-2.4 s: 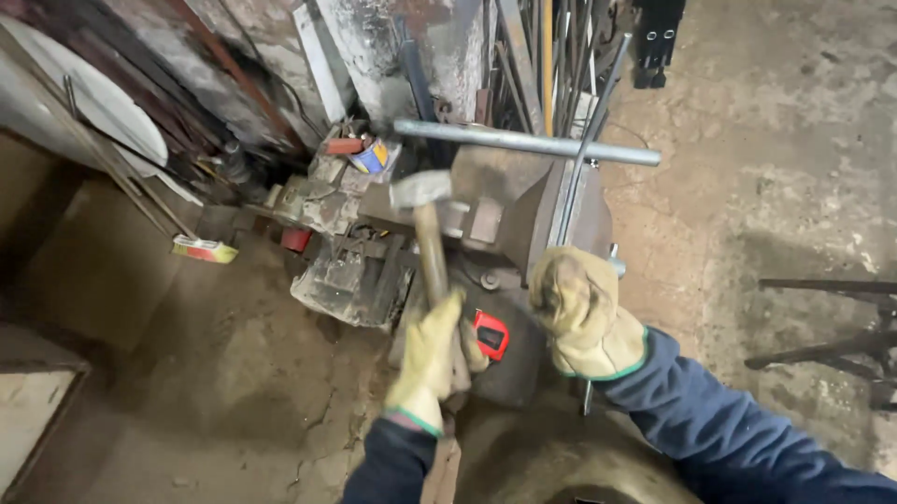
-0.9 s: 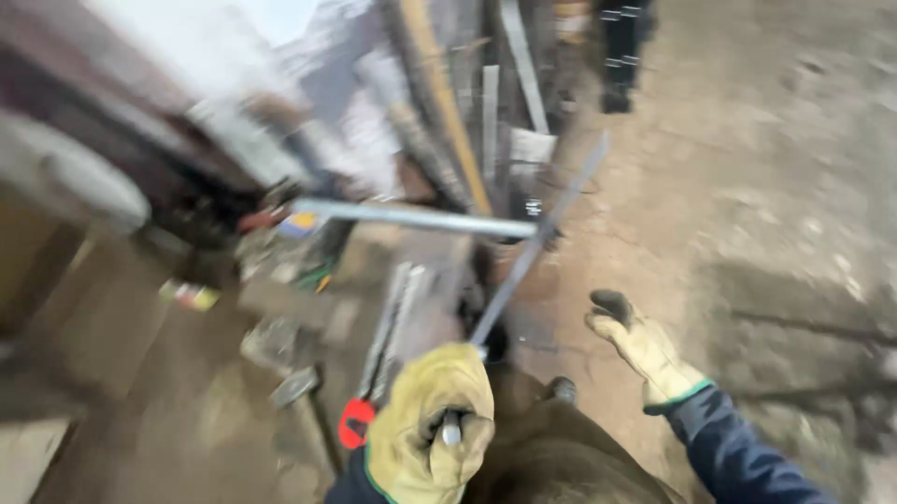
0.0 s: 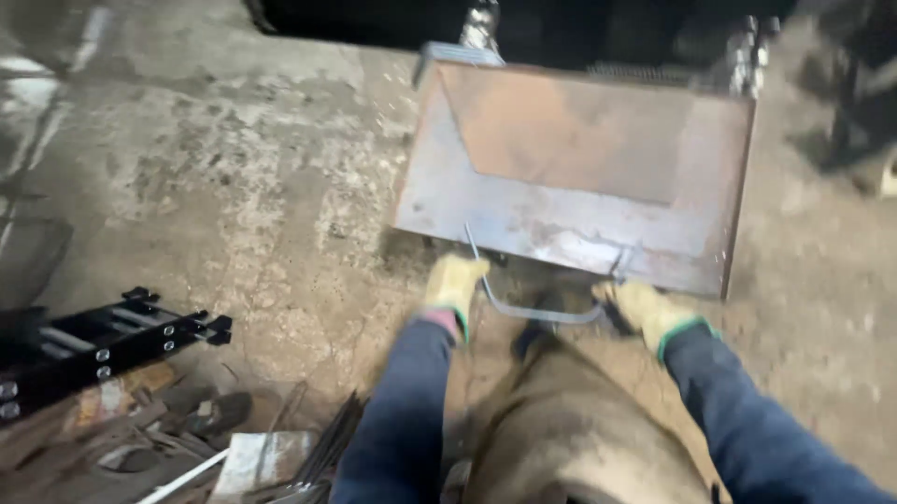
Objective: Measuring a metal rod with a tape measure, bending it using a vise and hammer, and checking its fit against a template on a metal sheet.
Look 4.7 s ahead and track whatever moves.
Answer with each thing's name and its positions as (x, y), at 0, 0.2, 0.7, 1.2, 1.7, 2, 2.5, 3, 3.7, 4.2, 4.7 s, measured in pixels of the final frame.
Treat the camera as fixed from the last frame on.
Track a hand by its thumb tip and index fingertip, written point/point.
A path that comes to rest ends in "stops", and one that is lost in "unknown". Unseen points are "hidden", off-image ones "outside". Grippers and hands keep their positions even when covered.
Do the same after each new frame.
bent metal rod: (547, 316) (545, 281) (539, 255) (541, 256) (542, 258) (541, 255) (539, 264) (538, 261) (570, 294) outside outside
left hand: (485, 271)/(473, 277) (497, 225)/(482, 231) (501, 198)/(484, 213) (501, 203)/(475, 208) (502, 206)/(476, 216) (502, 201)/(476, 215) (506, 205)/(484, 225) (507, 199)/(482, 225) (553, 307)/(535, 318) outside outside
right hand: (601, 305)/(597, 299) (595, 250)/(601, 267) (592, 230)/(602, 258) (590, 236)/(597, 258) (590, 243)/(607, 264) (591, 233)/(607, 258) (604, 270)/(615, 279) (595, 248)/(600, 262) (576, 269)/(592, 275) outside outside

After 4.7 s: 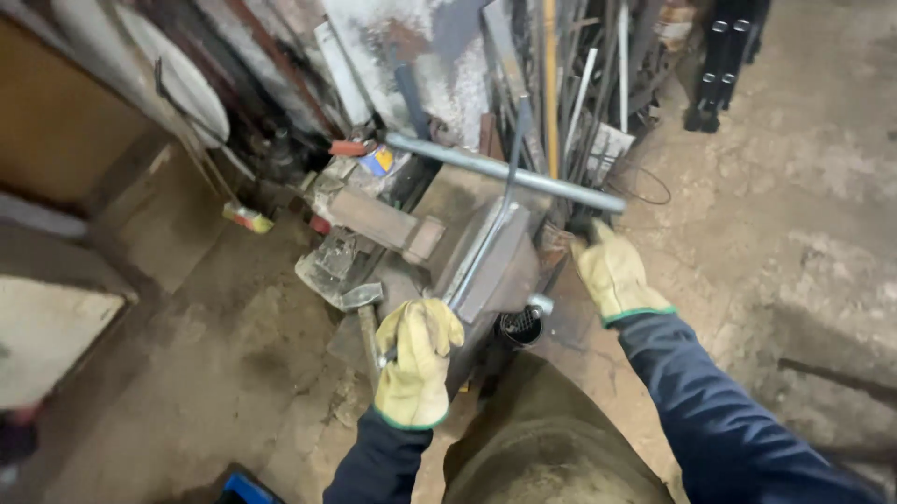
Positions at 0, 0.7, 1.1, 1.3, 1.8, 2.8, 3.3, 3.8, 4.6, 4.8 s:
bent metal rod: (479, 256) (466, 244) (474, 239) (467, 247) (460, 257) (483, 242) (477, 244) (477, 246) (440, 247) (447, 239)
hammer with wooden handle: (369, 329) (369, 329) (369, 329) (369, 329) (369, 329) (436, 423) (525, 429) (449, 415) (366, 330) (366, 330)
steel vise handle: (540, 307) (548, 316) (523, 334) (522, 349) (513, 366) (513, 366) (513, 366) (513, 366) (495, 346) (526, 315)
left hand: (427, 311)/(442, 333) (422, 300)/(433, 316) (430, 339)/(433, 292) (423, 329)/(420, 287) (399, 351)/(361, 321) (451, 457)/(414, 459) (520, 473)/(475, 446) (455, 442)/(423, 428) (385, 351)/(356, 305) (409, 316)/(408, 300)
right hand: (576, 247)/(574, 230) (547, 310)/(543, 300) (490, 415)/(483, 400) (457, 438)/(456, 426) (544, 314)/(519, 285) (527, 71)/(526, 107) (521, 70)/(520, 96) (511, 70)/(515, 99) (465, 433)/(474, 417) (512, 330)/(518, 324)

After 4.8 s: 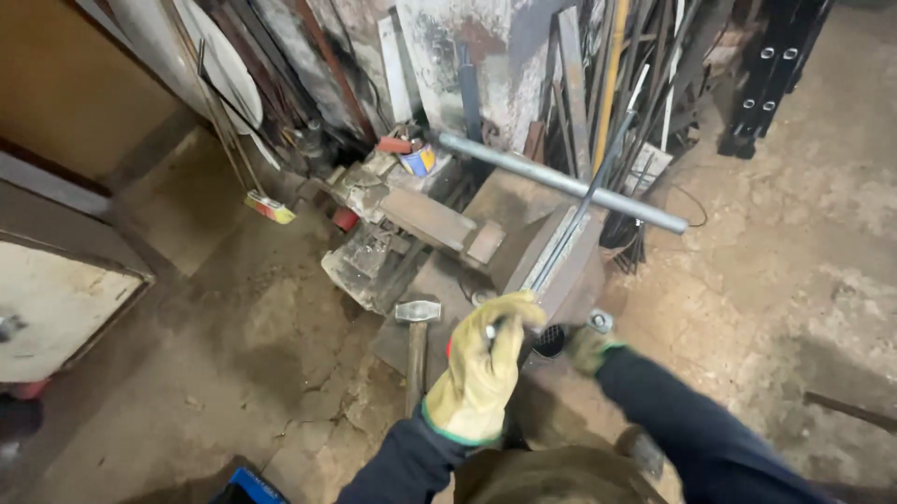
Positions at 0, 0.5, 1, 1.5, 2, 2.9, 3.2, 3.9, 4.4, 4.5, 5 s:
bent metal rod: (563, 244) (869, 346) outside outside outside outside outside outside outside outside outside
steel vise handle: (598, 326) (783, 351) hidden hidden hidden hidden hidden hidden hidden hidden hidden
left hand: (526, 321)/(525, 305) outside outside outside outside outside outside outside outside outside outside
right hand: (567, 339)/(571, 334) (852, 455)/(809, 426) outside outside outside outside outside outside outside outside outside

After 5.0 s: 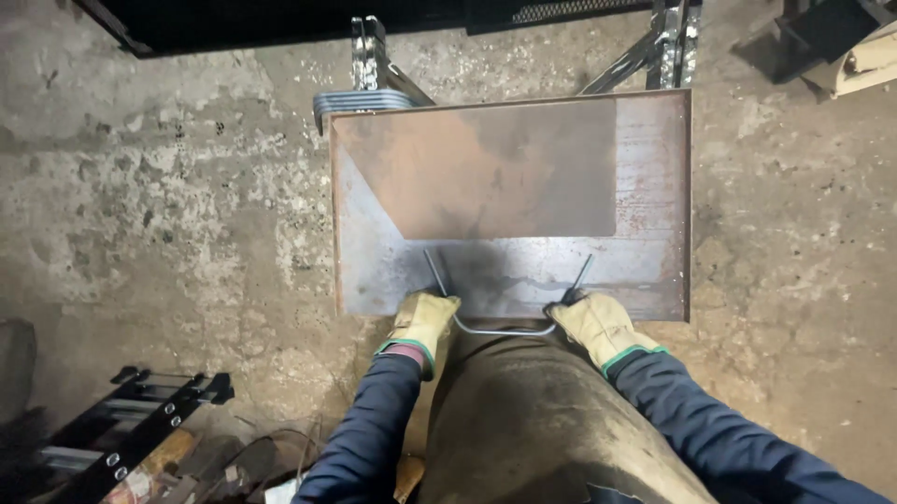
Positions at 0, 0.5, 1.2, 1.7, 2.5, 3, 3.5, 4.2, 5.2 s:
bent metal rod: (506, 332) (502, 296) (488, 213) (485, 212) (488, 212) (485, 213) (485, 211) (494, 214) (536, 227)
left hand: (456, 294)/(446, 303) (454, 259)/(439, 263) (442, 198)/(432, 222) (441, 192)/(426, 213) (444, 193)/(433, 212) (435, 191)/(425, 205) (439, 188)/(429, 206) (426, 154)/(424, 166) (537, 277)/(530, 278)
right hand: (552, 304)/(565, 307) (553, 276)/(568, 296) (534, 192)/(553, 207) (532, 195)/(547, 216) (535, 197)/(544, 210) (531, 200)/(546, 211) (539, 194)/(551, 204) (573, 173)/(593, 174) (669, 120)/(666, 141)

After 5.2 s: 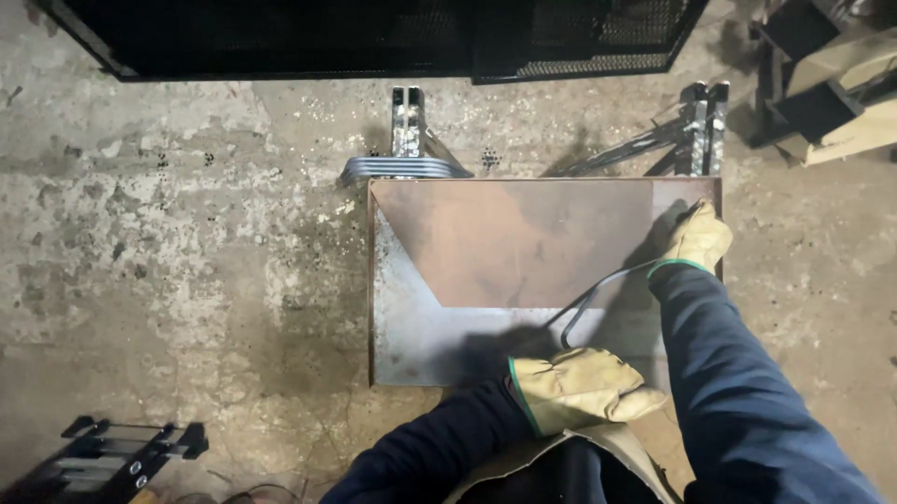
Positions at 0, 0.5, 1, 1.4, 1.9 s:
bent metal rod: (586, 304) (541, 285) (534, 290) stops
left hand: (637, 385)/(622, 380) (487, 247)/(466, 254) (490, 271)/(471, 291) (484, 262)/(466, 271) (489, 265)/(466, 268)
right hand: (698, 199)/(692, 217) (607, 261)/(633, 270) (579, 266)/(601, 263) (581, 265)/(588, 268) (578, 268)/(587, 271)

